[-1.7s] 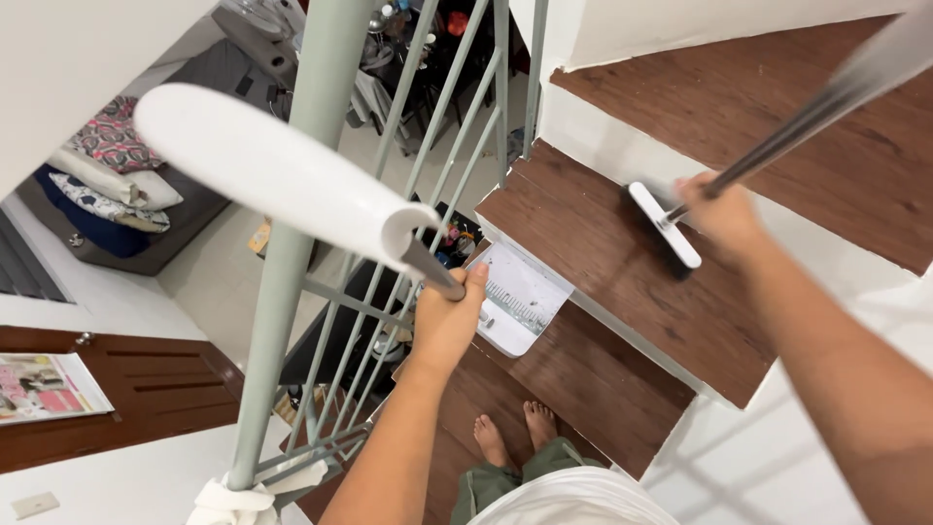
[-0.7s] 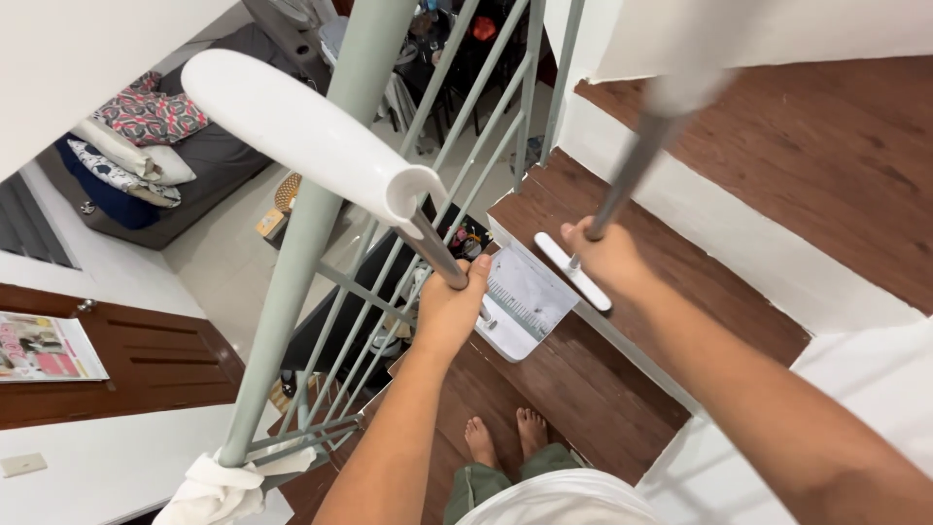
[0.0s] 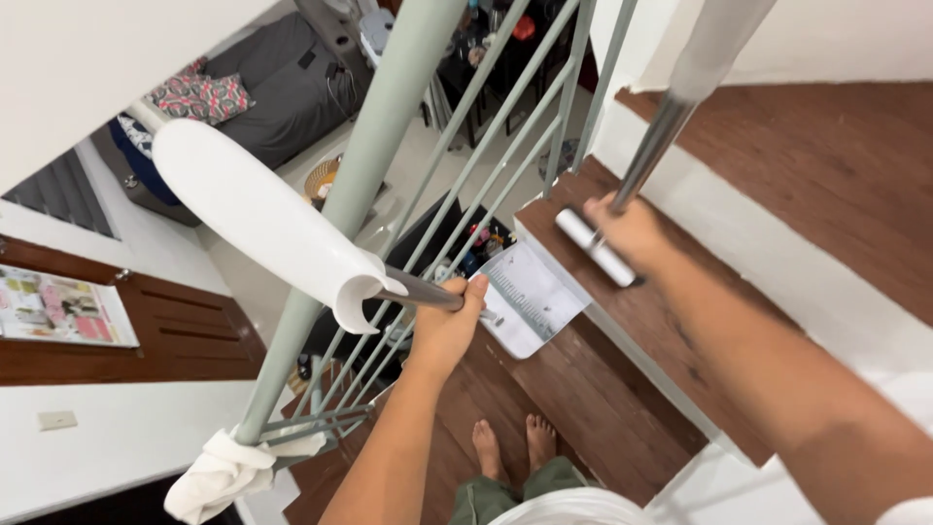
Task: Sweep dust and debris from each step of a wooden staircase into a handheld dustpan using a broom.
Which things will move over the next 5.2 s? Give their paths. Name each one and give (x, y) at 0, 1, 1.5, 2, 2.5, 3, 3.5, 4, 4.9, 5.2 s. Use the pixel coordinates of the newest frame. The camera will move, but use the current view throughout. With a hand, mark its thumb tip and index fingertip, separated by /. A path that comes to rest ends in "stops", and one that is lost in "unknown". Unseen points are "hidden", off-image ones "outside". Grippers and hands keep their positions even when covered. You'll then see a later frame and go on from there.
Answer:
white long-handled dustpan: (531, 299) (519, 271) (514, 276) (514, 281) (515, 288) (511, 288) (509, 285) (508, 292) (502, 310) (509, 316)
white broom with black bristles and metal handle: (595, 248) (613, 184) (607, 184) (563, 240) (623, 242) (605, 188) (584, 226) (650, 199) (707, 274) (597, 301)
left hand: (483, 280)/(478, 308) (477, 265)/(467, 296) (471, 258)/(469, 287) (478, 254)/(471, 288) (485, 265)/(474, 295) (478, 267)/(466, 301) (478, 262)/(465, 300) (479, 276)/(467, 311) (476, 283)/(463, 319) (482, 283)/(473, 315)
right hand: (588, 205)/(593, 218) (612, 149)/(619, 164) (639, 157)/(646, 168) (587, 204)/(595, 218) (623, 212)/(631, 222) (637, 149)/(646, 166) (598, 191)/(607, 200) (679, 173)/(687, 186) (733, 223)/(732, 232) (605, 277)/(615, 298)

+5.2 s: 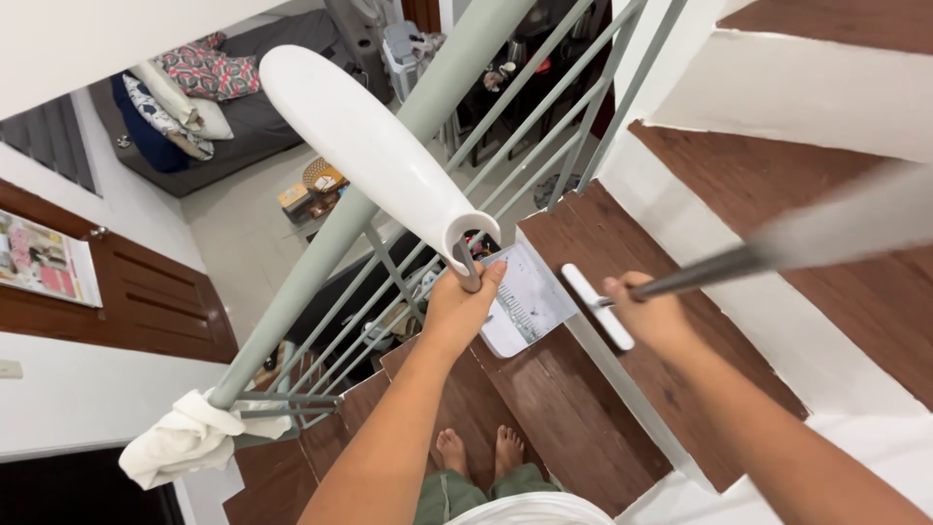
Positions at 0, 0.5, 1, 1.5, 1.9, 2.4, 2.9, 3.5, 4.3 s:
white long-handled dustpan: (522, 299) (525, 293) (520, 292) (525, 286) (513, 298) (536, 315) (530, 323) (522, 306) (479, 325)
white broom with black bristles and metal handle: (596, 306) (651, 230) (540, 270) (653, 269) (557, 306) (751, 391) (585, 313) (670, 305) (499, 303)
left hand: (501, 265)/(487, 294) (496, 261)/(479, 296) (498, 251)/(483, 287) (495, 264)/(482, 297) (496, 269)/(486, 301) (499, 290)/(488, 317) (501, 289)/(493, 316) (490, 280)/(482, 308) (468, 284)/(463, 305)
right hand: (607, 283)/(613, 305) (684, 194)/(690, 209) (603, 235)/(599, 242) (662, 227)/(665, 236) (659, 237)/(651, 245) (785, 295)/(789, 304) (708, 254)/(702, 261) (685, 217)/(686, 229) (567, 226)/(566, 240)

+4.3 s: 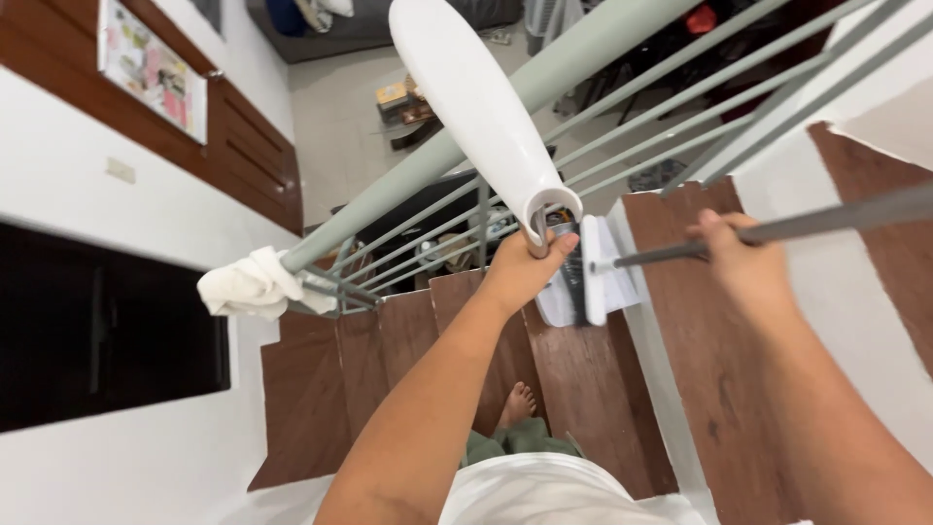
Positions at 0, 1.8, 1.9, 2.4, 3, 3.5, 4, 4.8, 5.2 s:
white long-handled dustpan: (569, 284) (511, 316) (514, 326) (525, 348) (488, 357) (437, 365) (464, 357) (451, 331) (443, 327)
white broom with black bristles and metal handle: (592, 270) hidden (602, 383) (580, 420) (597, 496) (583, 449) (616, 495) (588, 404) (531, 352)
left hand: (575, 240)/(558, 258) (410, 323)/(414, 330) (410, 327)/(411, 339) (412, 334)/(413, 345) (417, 301)/(418, 311) (397, 299)/(387, 310) (441, 311)/(427, 320) (436, 297)/(424, 308) (436, 299)/(423, 311)

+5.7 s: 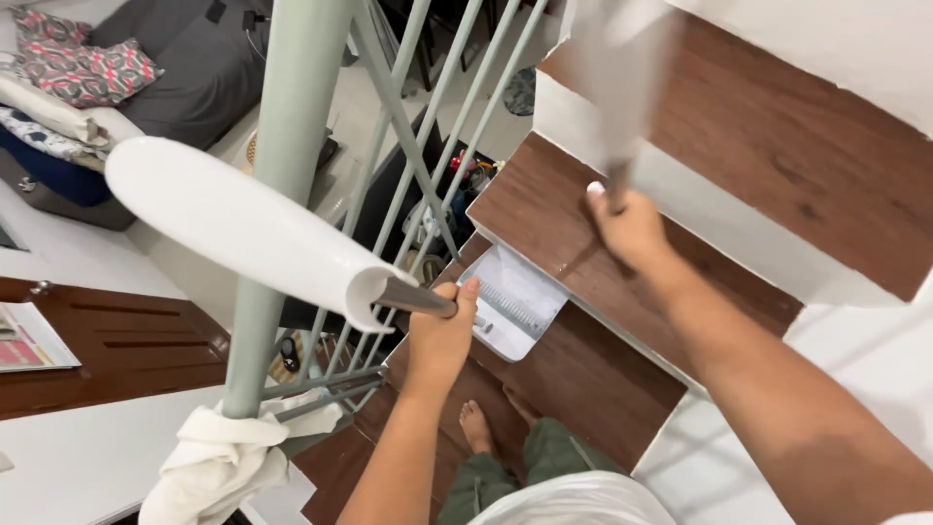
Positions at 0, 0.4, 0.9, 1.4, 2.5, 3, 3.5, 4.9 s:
white long-handled dustpan: (513, 302) (528, 297) (519, 310) (508, 328) (493, 316) (493, 301) (492, 294) (479, 309)
white broom with black bristles and metal handle: (601, 216) (620, 170) (615, 219) (571, 259) (609, 206) (562, 229) (574, 152) (595, 172)
left hand: (474, 282)/(468, 314) (491, 276)/(484, 312) (489, 281)/(477, 319) (463, 267)/(461, 301) (425, 284)/(428, 312) stops
right hand: (598, 190)/(607, 205) (617, 191)/(615, 186) (634, 170)/(644, 192) (587, 173)/(592, 190) (617, 113)/(626, 137) (555, 171)/(565, 185) (567, 115)/(572, 123) (600, 133)/(610, 143)

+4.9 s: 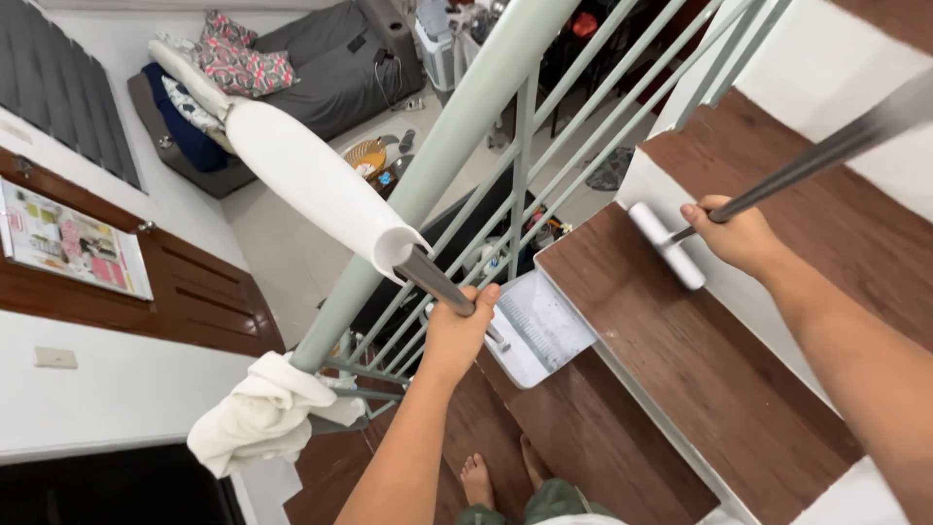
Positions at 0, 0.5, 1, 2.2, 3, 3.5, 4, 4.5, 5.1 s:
white long-handled dustpan: (538, 328) (537, 333) (543, 342) (548, 362) (556, 334) (540, 326) (539, 338) stops
white broom with black bristles and metal handle: (666, 245) (580, 312) (653, 337) (624, 344) (726, 384) (697, 291) (588, 309) (674, 258) (596, 288)
left hand: (495, 288)/(486, 319) (499, 288)/(491, 319) (504, 298)/(492, 330) (509, 305)/(500, 328) (503, 296)/(495, 324) (504, 300)/(491, 332) (505, 304)/(491, 336) (498, 304)/(488, 336) (498, 300)/(494, 329)
right hand: (679, 212)/(686, 223) (626, 249)/(629, 265) (618, 271)/(627, 280) (649, 278)/(647, 295) (730, 251)/(733, 267) (746, 210)/(742, 235) (583, 251)/(586, 270) (679, 226)/(685, 236) (676, 207)/(671, 225)

